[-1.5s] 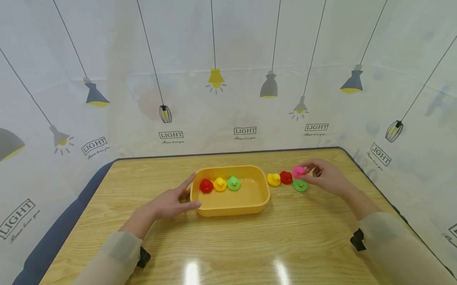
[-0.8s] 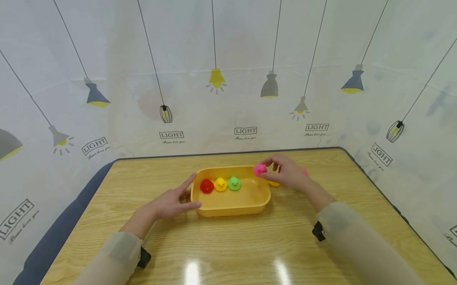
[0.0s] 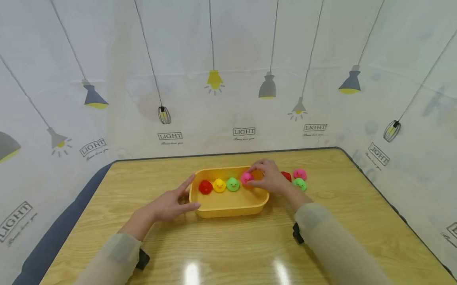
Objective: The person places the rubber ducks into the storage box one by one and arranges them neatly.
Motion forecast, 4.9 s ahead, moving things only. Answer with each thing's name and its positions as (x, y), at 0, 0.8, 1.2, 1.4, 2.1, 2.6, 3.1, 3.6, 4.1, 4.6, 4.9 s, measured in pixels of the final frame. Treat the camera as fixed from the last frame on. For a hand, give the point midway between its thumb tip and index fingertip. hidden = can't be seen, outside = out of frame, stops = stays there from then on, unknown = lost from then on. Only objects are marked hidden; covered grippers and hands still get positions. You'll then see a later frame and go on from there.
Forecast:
right hand: (247, 178) (247, 181) (247, 182) (247, 182) (247, 181) (246, 178) (260, 171) (284, 179) (301, 185) stops

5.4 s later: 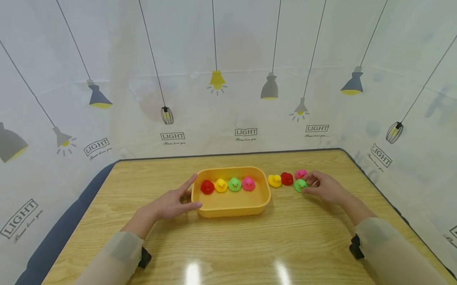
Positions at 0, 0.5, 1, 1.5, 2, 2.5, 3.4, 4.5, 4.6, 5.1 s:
green rubber duck: (301, 186) (300, 187) (287, 185) (261, 185) (234, 188) (214, 194) (211, 200) stops
right hand: (299, 184) (298, 185) (287, 184) (262, 185) (235, 188) (215, 192) stops

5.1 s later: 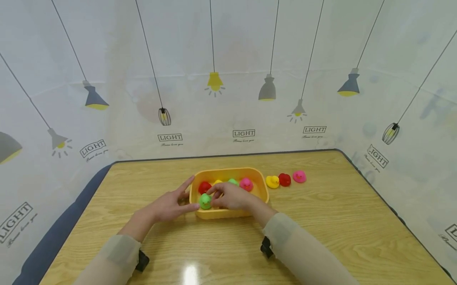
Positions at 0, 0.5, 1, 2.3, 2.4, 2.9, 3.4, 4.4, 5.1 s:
pink rubber duck: (299, 177) (299, 177) (299, 177) (299, 177) (299, 177) (299, 176) (298, 176) (289, 177) (255, 184)
right hand: (211, 197) (227, 190) (256, 186) (304, 180) (302, 178) (296, 173) (295, 174) (288, 177) (255, 184)

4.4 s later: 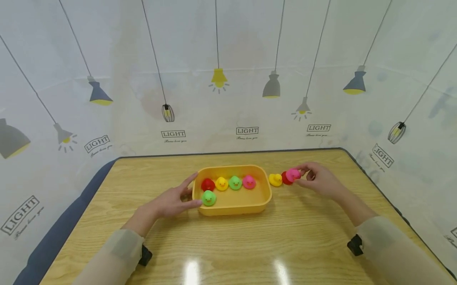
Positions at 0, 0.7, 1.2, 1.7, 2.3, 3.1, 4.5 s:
pink rubber duck: (293, 175) (258, 182) (235, 185) (224, 188) (225, 194) stops
right hand: (291, 175) (258, 182) (236, 184) (225, 187) (225, 192) stops

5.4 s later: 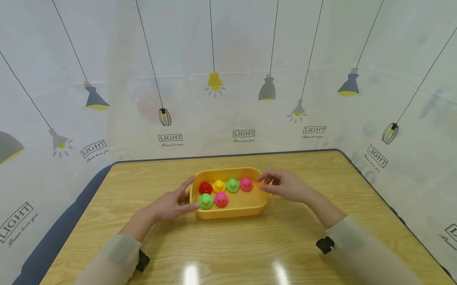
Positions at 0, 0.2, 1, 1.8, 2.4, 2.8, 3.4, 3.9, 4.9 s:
red rubber duck: (284, 180) (284, 180) (284, 180) (284, 180) (285, 179) (289, 179) (282, 179) (258, 181) (235, 187)
right hand: (259, 184) (271, 184) (293, 183) (285, 177) (283, 178) (286, 178) (281, 179) (258, 181) (236, 186)

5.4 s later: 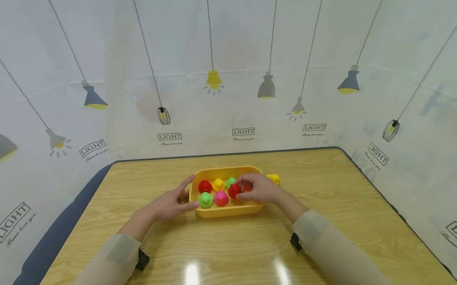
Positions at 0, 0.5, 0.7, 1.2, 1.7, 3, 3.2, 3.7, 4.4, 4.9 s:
right hand: (235, 190) (236, 195) (236, 196) (236, 195) (236, 192) (238, 186) (243, 183) (272, 186) (291, 189) (282, 178)

